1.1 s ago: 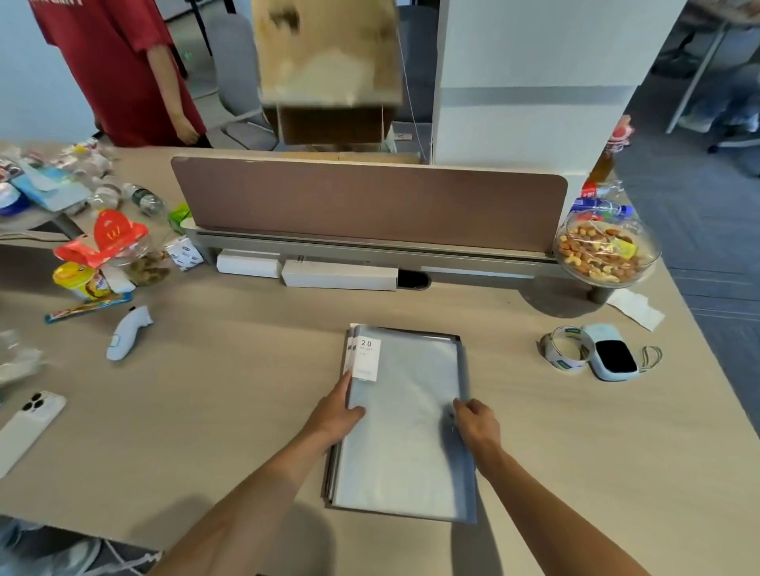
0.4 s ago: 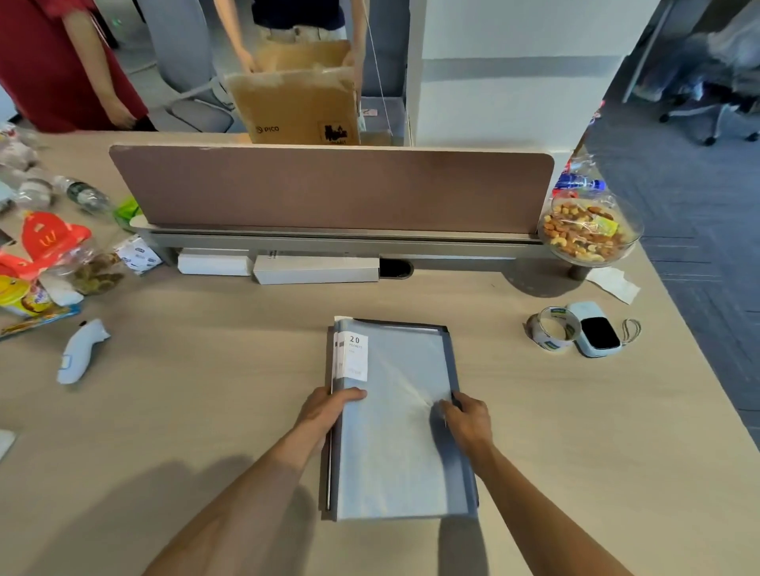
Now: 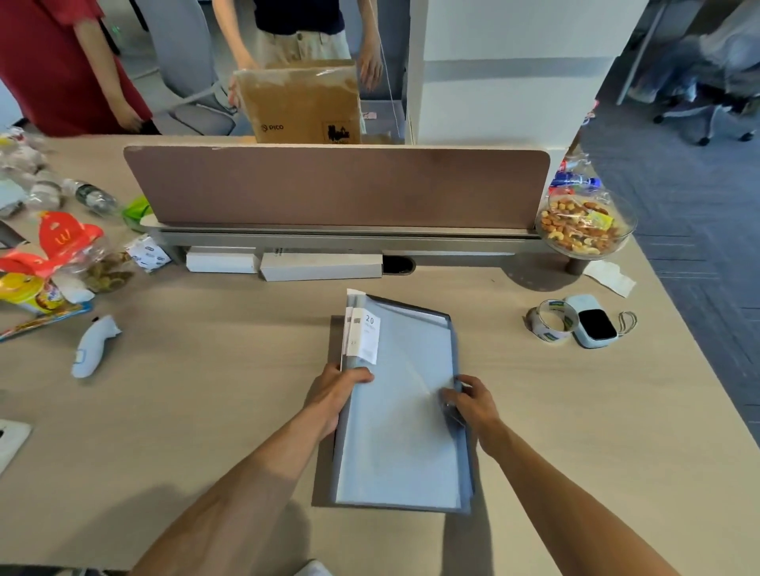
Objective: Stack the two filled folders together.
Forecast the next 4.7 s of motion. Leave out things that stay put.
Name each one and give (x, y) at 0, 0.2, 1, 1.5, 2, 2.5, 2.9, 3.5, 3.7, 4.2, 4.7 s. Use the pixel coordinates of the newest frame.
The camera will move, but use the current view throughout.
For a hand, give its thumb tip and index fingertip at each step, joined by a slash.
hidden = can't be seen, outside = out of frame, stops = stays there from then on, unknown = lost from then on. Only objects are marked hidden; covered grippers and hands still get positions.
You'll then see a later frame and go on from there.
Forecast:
stack of gray plastic folders: (400, 401) (390, 381) (354, 317) (352, 311) (365, 316) (453, 360) (471, 356) (482, 348) stops
left hand: (373, 378)/(360, 368) (360, 364)/(346, 339) (311, 338)/(292, 302) (312, 320)/(292, 284) (325, 334)/(304, 300) (427, 358)/(398, 331) (449, 348)/(414, 336) (458, 339)/(422, 325) (457, 340)/(422, 325) (457, 333)/(419, 312) (452, 328)/(418, 309)
right hand: (442, 393)/(455, 382) (430, 369)/(449, 369) (390, 320)/(413, 295) (392, 319)/(418, 297) (404, 340)/(424, 319) (489, 369)/(518, 343) (507, 365)/(518, 348) (516, 353)/(533, 351) (517, 354)/(532, 355) (518, 347)/(530, 350) (523, 353)/(531, 354)

